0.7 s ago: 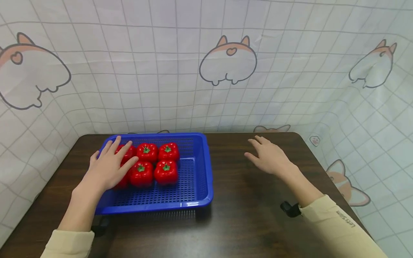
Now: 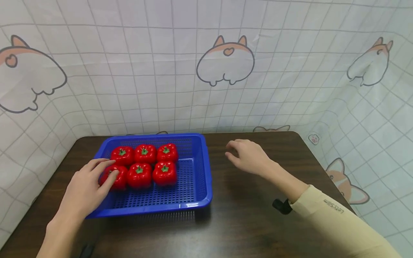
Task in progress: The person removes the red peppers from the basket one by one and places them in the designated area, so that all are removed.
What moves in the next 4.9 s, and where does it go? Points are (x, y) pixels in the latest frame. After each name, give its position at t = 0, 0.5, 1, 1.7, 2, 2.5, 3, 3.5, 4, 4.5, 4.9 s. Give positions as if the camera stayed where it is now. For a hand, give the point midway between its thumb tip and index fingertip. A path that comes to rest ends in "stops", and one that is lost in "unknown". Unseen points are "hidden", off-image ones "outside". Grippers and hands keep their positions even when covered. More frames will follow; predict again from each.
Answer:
red bell pepper: (165, 173) (165, 173) (165, 173) (165, 173) (165, 173) (164, 174) (163, 175) (164, 176) (165, 177) (169, 175) (174, 171)
left hand: (120, 166) (100, 172) (95, 179) (96, 187) (100, 187) stops
right hand: (225, 151) (204, 148) (187, 150) (169, 160) (164, 166) (159, 172) (161, 176) (162, 177) (162, 178) (169, 174) (172, 168)

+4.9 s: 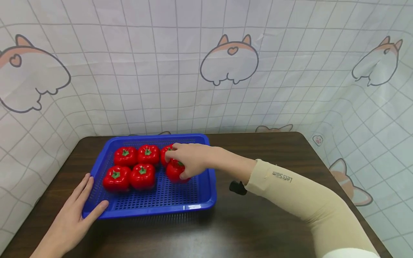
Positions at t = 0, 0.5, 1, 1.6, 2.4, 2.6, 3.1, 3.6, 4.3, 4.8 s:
red bell pepper: (177, 171) (184, 164) (202, 148) (221, 143) (226, 149) (226, 152) (222, 156) (220, 158) (223, 157) (223, 157)
right hand: (175, 169) (183, 162) (201, 147) (218, 140) (224, 145) (223, 148) (221, 152) (219, 153) (209, 143) (192, 142)

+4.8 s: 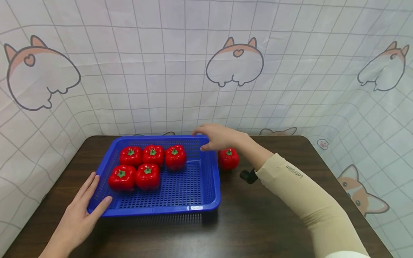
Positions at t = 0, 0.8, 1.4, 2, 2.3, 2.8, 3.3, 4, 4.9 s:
red bell pepper: (176, 157) (176, 157) (176, 157) (176, 157) (176, 157) (174, 155) (182, 152) (200, 143) (226, 134)
right hand: (196, 143) (174, 149) (170, 153) (172, 155) (172, 154) (171, 151) (178, 150) (197, 142) (223, 133)

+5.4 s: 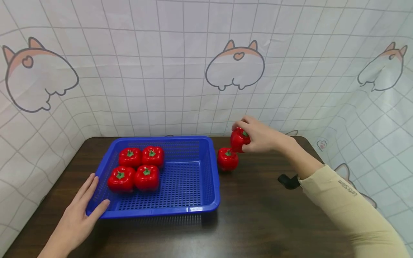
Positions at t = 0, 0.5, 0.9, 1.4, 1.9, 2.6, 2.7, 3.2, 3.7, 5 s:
red bell pepper: (240, 140) (247, 146) (248, 152) (246, 159) (245, 162) (248, 163) stops
right hand: (237, 139) (244, 144) (245, 150) (242, 156) (240, 157) (234, 149) (231, 147) (213, 142) (189, 146) (151, 170)

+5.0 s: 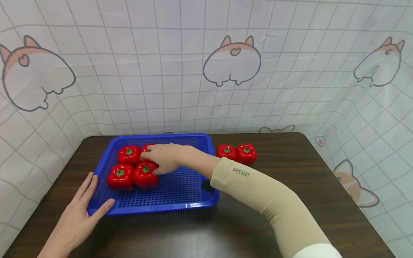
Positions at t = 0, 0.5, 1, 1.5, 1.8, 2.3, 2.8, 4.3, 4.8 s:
red bell pepper: (146, 175) (145, 177) (145, 178) (150, 180) (152, 180) (159, 179) (169, 172) (214, 151) (236, 146)
right hand: (151, 166) (143, 173) (145, 177) (150, 180) (152, 179) (157, 177) (166, 171) (209, 148) (230, 145)

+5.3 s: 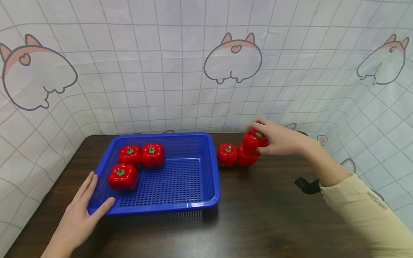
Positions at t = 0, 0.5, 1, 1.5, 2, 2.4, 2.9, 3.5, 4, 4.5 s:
red bell pepper: (256, 142) (268, 142) (271, 147) (269, 152) stops
right hand: (250, 141) (263, 141) (267, 145) (264, 150) (262, 152) (262, 151) (258, 140) (229, 130) (199, 128) (176, 135)

